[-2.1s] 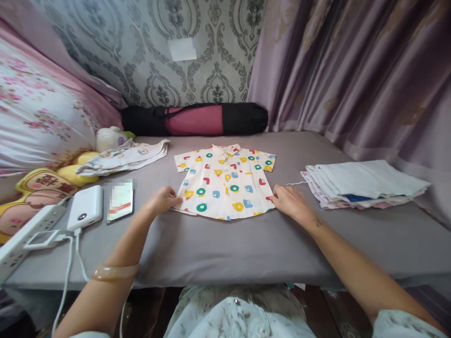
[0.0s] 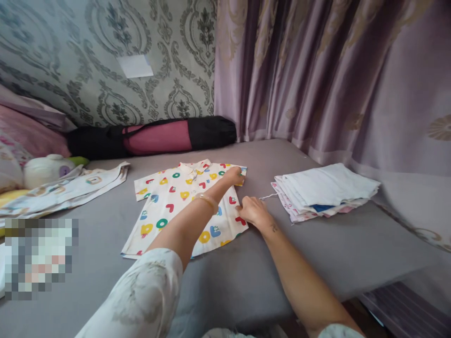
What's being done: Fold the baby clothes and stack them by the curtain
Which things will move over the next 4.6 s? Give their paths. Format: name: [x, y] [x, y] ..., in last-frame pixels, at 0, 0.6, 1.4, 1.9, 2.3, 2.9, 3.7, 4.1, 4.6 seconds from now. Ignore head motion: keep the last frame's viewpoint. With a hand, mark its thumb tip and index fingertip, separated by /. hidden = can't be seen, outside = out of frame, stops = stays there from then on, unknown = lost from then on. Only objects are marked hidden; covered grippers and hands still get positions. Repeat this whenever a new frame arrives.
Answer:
white baby shirt with colorful print: [189, 207] [188, 206] [184, 209] [183, 209] [185, 209] [180, 207] [174, 206] stops
left hand: [245, 178]/[243, 177] [244, 174]/[245, 172] [210, 159]/[208, 161] [200, 170]/[195, 167] [196, 176]/[194, 163] [208, 205]/[212, 195] [223, 234]/[221, 214] [215, 222]/[211, 206] [208, 220]/[203, 207]
right hand: [237, 207]/[240, 207] [233, 206]/[237, 202] [224, 212]/[218, 194] [209, 211]/[205, 207] [214, 212]/[218, 196] [211, 192]/[212, 184] [196, 174]/[200, 167] [196, 169]/[203, 162] [195, 170]/[203, 162]

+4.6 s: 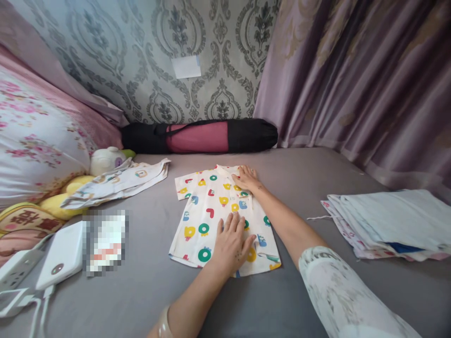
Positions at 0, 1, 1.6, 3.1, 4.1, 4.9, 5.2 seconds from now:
white baby shirt with colorful print: [221, 218] [221, 218] [221, 218] [219, 219] [226, 222] [232, 220] [232, 219]
left hand: [253, 236]/[244, 219] [244, 233]/[235, 216] [242, 232]/[233, 218] [184, 217]/[183, 224] [196, 220]/[196, 219] [208, 227]/[214, 219] [216, 245]/[218, 219]
right hand: [232, 175]/[239, 168] [219, 178]/[221, 171] [235, 189]/[235, 180] [187, 189]/[186, 196] [213, 173]/[211, 163] [227, 176]/[226, 169] [208, 180]/[210, 172]

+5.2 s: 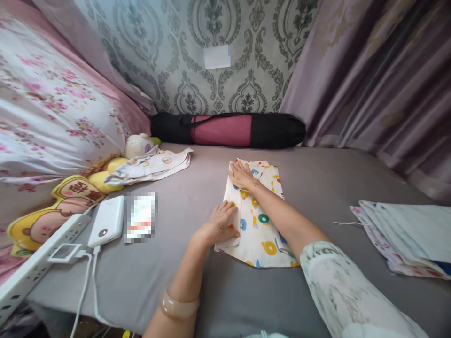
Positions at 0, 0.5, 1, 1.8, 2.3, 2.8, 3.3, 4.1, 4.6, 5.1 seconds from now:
left hand: [236, 234]/[239, 211] [241, 241]/[241, 211] [241, 226]/[241, 211] [239, 221]/[240, 209] [224, 200]/[227, 199] [213, 196]/[218, 194] [210, 196]/[216, 194] [216, 197]/[219, 196] [236, 260]/[237, 242] [222, 245]/[236, 244]
right hand: [230, 172]/[231, 165] [230, 170]/[231, 163] [232, 169]/[235, 162] [241, 171]/[243, 164] [252, 169]/[258, 163] [241, 180]/[245, 171] [223, 202]/[228, 188] [221, 246]/[223, 219] [286, 270]/[278, 243] [291, 261]/[278, 247]

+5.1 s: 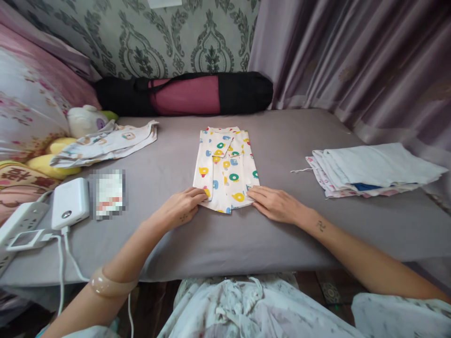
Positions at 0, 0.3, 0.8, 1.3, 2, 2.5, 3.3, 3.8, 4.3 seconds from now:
white baby shirt with colorful print: [226, 171] [227, 171] [226, 163] [225, 159] [226, 160] [225, 159] stops
left hand: [196, 203]/[209, 201] [202, 201]/[210, 196] [203, 189]/[205, 188] [204, 175]/[203, 176] [203, 175]/[201, 171] [200, 178]/[201, 175] [223, 189]/[225, 175] [220, 186]/[219, 184] [219, 180]/[217, 180]
right hand: [255, 203]/[246, 196] [270, 204]/[248, 193] [260, 190]/[250, 189] [256, 174]/[254, 176] [255, 176]/[253, 171] [254, 176]/[251, 174] [231, 194]/[223, 179] [232, 192]/[223, 180] [237, 181]/[226, 174]

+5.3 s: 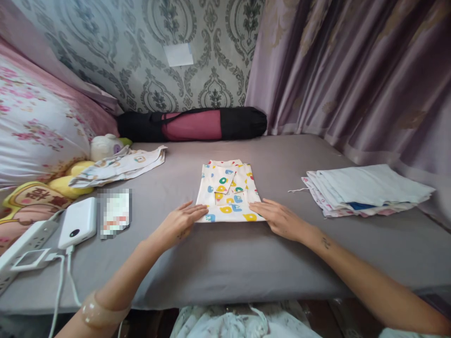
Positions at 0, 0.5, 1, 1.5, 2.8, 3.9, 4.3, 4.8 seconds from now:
white baby shirt with colorful print: [228, 192] [228, 190] [229, 182] stops
left hand: [188, 223]/[211, 213] [199, 203]/[201, 200] [203, 171]/[205, 173] [205, 172]/[204, 174] [224, 179]/[222, 171] [221, 178]/[212, 170] [225, 185]/[219, 177] [218, 188]/[212, 177]
right hand: [270, 216]/[247, 210] [264, 202]/[254, 200] [250, 171]/[250, 175] [249, 171]/[250, 173] [228, 180]/[225, 171] [235, 176]/[239, 167] [229, 183]/[231, 173] [238, 183]/[242, 174]

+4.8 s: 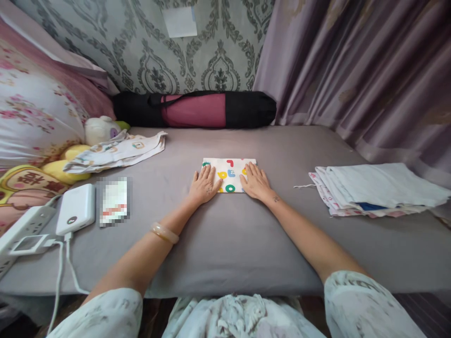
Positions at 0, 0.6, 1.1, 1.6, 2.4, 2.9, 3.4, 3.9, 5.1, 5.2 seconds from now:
left hand: [221, 180]/[214, 168] [220, 168]/[215, 160] [222, 167]/[217, 160] [226, 170]/[223, 162] [221, 170]/[222, 165] [205, 179]/[209, 173] [204, 179]/[205, 173] [199, 177]/[202, 171] [211, 183]/[211, 174] [211, 184]/[211, 175]
right hand: [242, 176]/[246, 166] [241, 168]/[245, 160] [239, 166]/[243, 159] [234, 169]/[236, 161] [228, 168]/[228, 161] [220, 172]/[223, 163] [210, 171]/[213, 160] [207, 170]/[210, 161] [219, 172]/[220, 164] [221, 172]/[222, 164]

